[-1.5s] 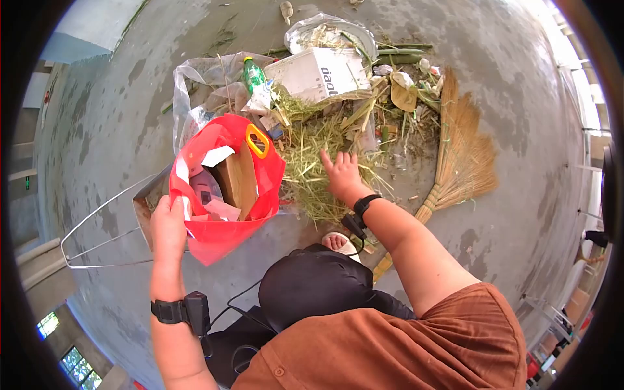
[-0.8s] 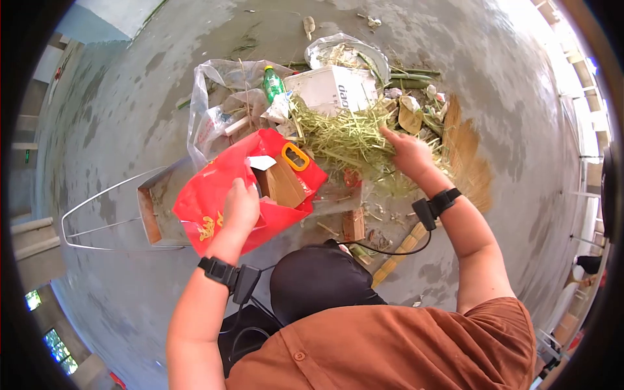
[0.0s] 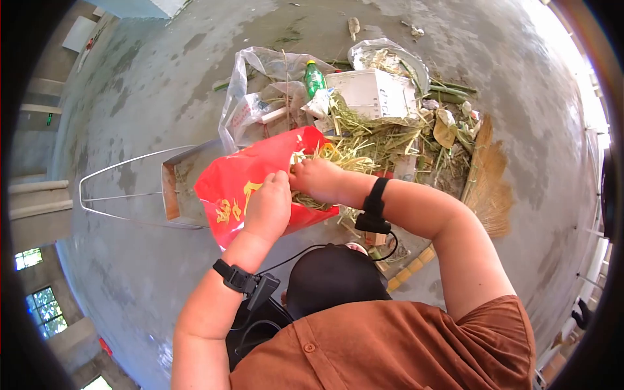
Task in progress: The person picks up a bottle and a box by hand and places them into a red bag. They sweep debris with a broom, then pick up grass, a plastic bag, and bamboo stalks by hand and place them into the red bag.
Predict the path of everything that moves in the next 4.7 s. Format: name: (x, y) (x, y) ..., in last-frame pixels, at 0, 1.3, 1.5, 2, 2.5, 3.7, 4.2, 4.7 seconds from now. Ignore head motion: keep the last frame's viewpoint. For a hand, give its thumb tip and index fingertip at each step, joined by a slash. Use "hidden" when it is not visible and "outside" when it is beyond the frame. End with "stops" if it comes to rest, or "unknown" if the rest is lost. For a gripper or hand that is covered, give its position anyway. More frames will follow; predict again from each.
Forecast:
red bag with yellow handle: (252, 185) (293, 175) (296, 174) (299, 169) (298, 172) (258, 171) (250, 170) (246, 175)
bunch of grass: (327, 168) (326, 152) stops
white cardboard box with black lettering: (369, 96) (369, 96) (369, 96) (372, 93) (383, 92) (327, 147) (306, 125) (297, 129)
left hand: (288, 185)/(282, 185) (251, 167)/(245, 170) (251, 163)/(245, 167) (256, 158)/(249, 165) (254, 159)/(247, 167) (280, 165)/(274, 170) (273, 176)/(267, 176) (267, 185)/(260, 178)
right hand: (302, 185)/(291, 177) (336, 166)/(330, 155) (384, 129)/(397, 133) (369, 112)/(378, 119) (384, 109)/(387, 114) (322, 176)/(324, 180) (302, 154)/(305, 156) (281, 154)/(284, 163)

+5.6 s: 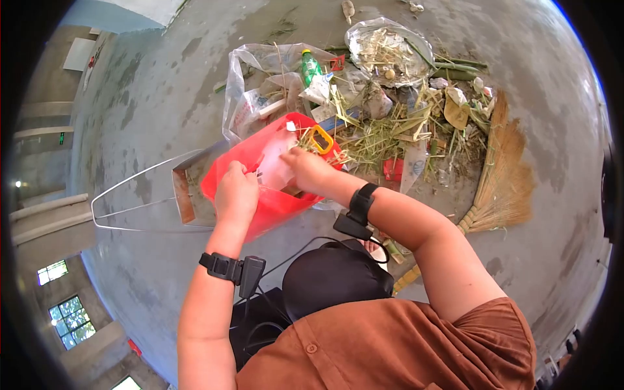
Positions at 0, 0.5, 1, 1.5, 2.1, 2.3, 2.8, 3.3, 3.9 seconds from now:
red bag with yellow handle: (265, 180) (266, 180) (265, 170) (264, 177) (255, 185) (246, 187) (247, 181) (250, 180) (252, 175)
white cardboard box with black lettering: (275, 164) (249, 161) (249, 161) hidden hidden hidden hidden hidden hidden
green plastic bottle: (310, 69) (310, 69) (310, 69) (317, 77) (299, 96) (300, 112) (307, 111) (315, 119) (293, 149)
blue and white box: (331, 123) (331, 123) (331, 123) (336, 106) (308, 147) (289, 167) (298, 178) (295, 173) (295, 173)
left hand: (245, 172)/(241, 172) (226, 171)/(220, 177) (207, 171)/(202, 178) (221, 166)/(216, 173) (248, 157)/(244, 165) (257, 163)/(254, 169) (280, 174)/(272, 179) (269, 170)/(266, 175) (273, 173)/(269, 176)
right hand: (291, 183)/(281, 158) (280, 166)/(273, 166) (354, 108)/(343, 96) (375, 110)/(362, 85) (354, 139)/(338, 117) (329, 162)/(317, 144) (310, 180)/(297, 158) (327, 111)/(320, 108) (337, 117)/(327, 117)

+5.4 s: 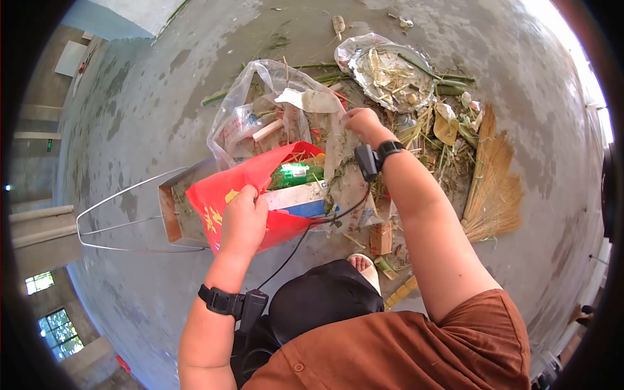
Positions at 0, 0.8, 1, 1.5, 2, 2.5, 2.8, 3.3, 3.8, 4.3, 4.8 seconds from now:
red bag with yellow handle: (253, 200) (262, 208) (266, 208) (256, 188) (263, 198) (266, 210) (263, 218) (256, 221) (263, 221) (262, 200) (235, 201)
green plastic bottle: (294, 175) (294, 175) (294, 175) (294, 175) (294, 175) (294, 175) (294, 175) (294, 175) (294, 175) (281, 117) (219, 124)
blue and white box: (295, 201) (295, 201) (295, 201) (295, 201) (295, 201) (295, 201) (295, 201) (295, 201) (295, 201) (318, 153) (230, 179)
large clear printed plastic bag: (283, 109) (352, 121) (354, 115) (322, 87) (338, 104) (355, 111) (377, 132) (376, 135) (328, 119) (374, 143) (334, 169)
long thin branched twig: hidden hidden hidden hidden hidden (373, 121) (423, 104) (393, 112) (364, 80) (259, 83) (203, 97)
white foam roll with red string: (268, 130) (268, 130) (268, 130) (268, 130) (309, 122) (374, 113) (366, 125) (336, 169) (343, 146) (308, 90) (290, 108)
left hand: (260, 196)/(255, 201) (248, 191)/(243, 196) (233, 198)/(228, 206) (221, 207)/(215, 216) (223, 204)/(219, 212) (222, 205)/(220, 213) (228, 202)/(224, 209) (246, 194)/(243, 196) (265, 177)/(262, 180) (222, 152)/(227, 163) (183, 178)/(186, 179)
right hand: (343, 124)/(346, 120) (432, 164)/(433, 155) (384, 134)/(381, 128) (333, 125)/(325, 117) (356, 151)/(355, 148) (407, 109)/(405, 109) (451, 98)/(446, 98) (461, 93)/(456, 92) (307, 151)/(304, 150) (400, 124)/(400, 114) (245, 149)/(273, 119)

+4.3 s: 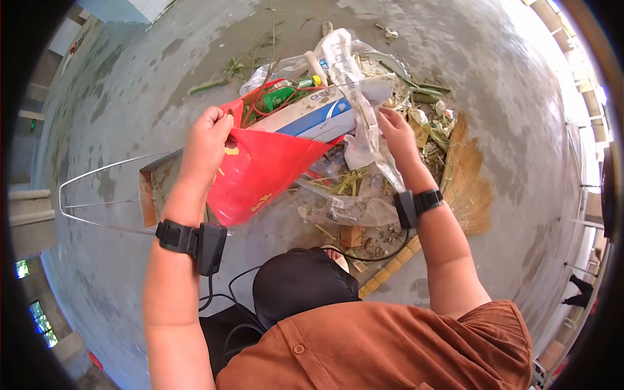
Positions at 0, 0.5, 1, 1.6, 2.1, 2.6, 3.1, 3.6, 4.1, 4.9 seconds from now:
red bag with yellow handle: (258, 161) (232, 163) (201, 183) (206, 170) (198, 171) (180, 168) (179, 167) (179, 171) (187, 162) (182, 166)
bunch of grass: hidden hidden hidden (219, 143) (216, 140) (175, 136) (176, 141) (178, 154) (186, 142) hidden
green plastic bottle: (281, 96) (226, 96) (213, 113) (190, 126) (184, 127) hidden hidden hidden (180, 143) hidden
blue and white box: (317, 115) (241, 130) (184, 178) (179, 194) (166, 186) (151, 202) (161, 203) hidden hidden hidden
large clear printed plastic bag: (356, 122) (337, 109) (292, 120) (320, 120) (274, 158) stops
long thin branched twig: (271, 63) (220, 68) (184, 53) (154, 70) (138, 74) (72, 157) (67, 155) (60, 179) (67, 159) (81, 131)
white foam roll with red string: (316, 68) (294, 85) (279, 99) hidden hidden (156, 57) (145, 76) (134, 108) (150, 93) (188, 105)
left hand: (230, 116)/(233, 125) (188, 137)/(190, 139) (144, 178)/(142, 177) (128, 180)/(129, 172) (132, 188)/(133, 184) (127, 208)/(126, 202) (165, 189)/(156, 172) (169, 192)/(169, 184) (183, 176)/(184, 172) (155, 186)/(146, 174)
right hand: (377, 114)/(378, 107) (253, 112)/(277, 95) (184, 185)/(189, 158) (353, 63)/(355, 58) (245, 118)/(260, 117) (208, 108)/(216, 106) (208, 119)/(218, 112) (220, 133)/(227, 128) (222, 125)/(229, 120) (389, 163)/(394, 158)

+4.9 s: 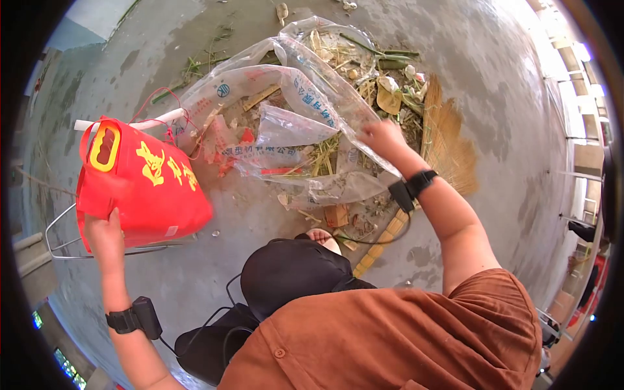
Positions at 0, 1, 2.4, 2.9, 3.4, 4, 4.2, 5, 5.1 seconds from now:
red bag with yellow handle: (141, 187) (138, 192) (138, 207) (140, 206) (142, 206) (141, 208) stops
blue and white box: hidden (94, 211) (98, 223) stops
large clear printed plastic bag: (288, 117) (290, 111) (253, 119) (243, 130) (278, 110) (286, 108) (275, 109) (267, 117) (264, 104)
long thin branched twig: (41, 181) (39, 165) (37, 159) stops
white foam roll with red string: (137, 123) (146, 127) (147, 142) (149, 147) stops
left hand: (119, 215)/(110, 205) (121, 244)/(107, 228) (118, 260)/(115, 253) (123, 262)/(116, 254) stops
right hand: (360, 140)/(366, 134) (343, 154)/(346, 152) (271, 127)/(272, 126) (256, 165)/(259, 158) (309, 123)/(312, 124) (339, 117)/(341, 117) (308, 120)/(308, 119) (305, 130)/(309, 131) (322, 104)/(322, 103)

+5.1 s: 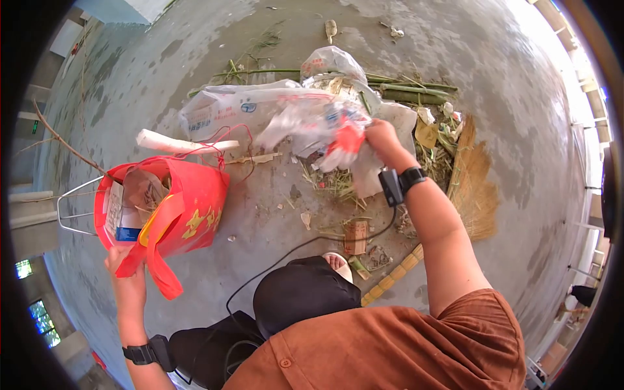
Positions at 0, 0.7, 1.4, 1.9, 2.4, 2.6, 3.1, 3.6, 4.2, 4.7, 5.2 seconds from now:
red bag with yellow handle: (161, 207) (162, 206) (160, 209) (160, 212) (164, 205) (165, 204) (165, 201) (164, 203) (140, 219) (141, 232) (148, 240)
green plastic bottle: hidden hidden hidden hidden hidden hidden hidden hidden (161, 190) (148, 209) hidden
blue and white box: (120, 216) (122, 213) (117, 219) (119, 221) (120, 218) (123, 215) (124, 214) (122, 214) (108, 224) (103, 236) (105, 233)
large clear printed plastic bag: (302, 122) (313, 133) (403, 141) (378, 143) (334, 147) (335, 142) (330, 138) (327, 143) (338, 121) (275, 19) (134, 81)
round foil tray: (341, 90) (341, 90) (341, 90) (341, 90) (341, 90) (341, 90) (341, 90) hidden hidden outside (34, 160)
long thin branched twig: (59, 138) (61, 141) (62, 141) (62, 141) (70, 147) (64, 142) (60, 137) (58, 135) (60, 138) (57, 154) (73, 174)
white foam roll with red string: (185, 146) (186, 147) (185, 148) (183, 150) (187, 148) (186, 147) (190, 148) (190, 147) (169, 152) (145, 158) hidden
left hand: (139, 258)/(136, 247) (141, 258)/(139, 247) (137, 256)/(135, 249) (139, 256)/(132, 251) (139, 254)/(137, 247) (140, 255)/(138, 246) (141, 255)/(139, 245) (141, 254)/(141, 241) (142, 266)/(145, 254) (136, 263)/(142, 260) (139, 255)/(140, 249)
right hand: (361, 133)/(360, 132) (373, 164)/(373, 159) (518, 159)/(519, 148) (443, 108)/(443, 107) (396, 140)/(394, 136) (405, 139)/(407, 133) (402, 138)/(416, 132) (398, 145)/(402, 137) (421, 112)/(414, 100) outside unknown

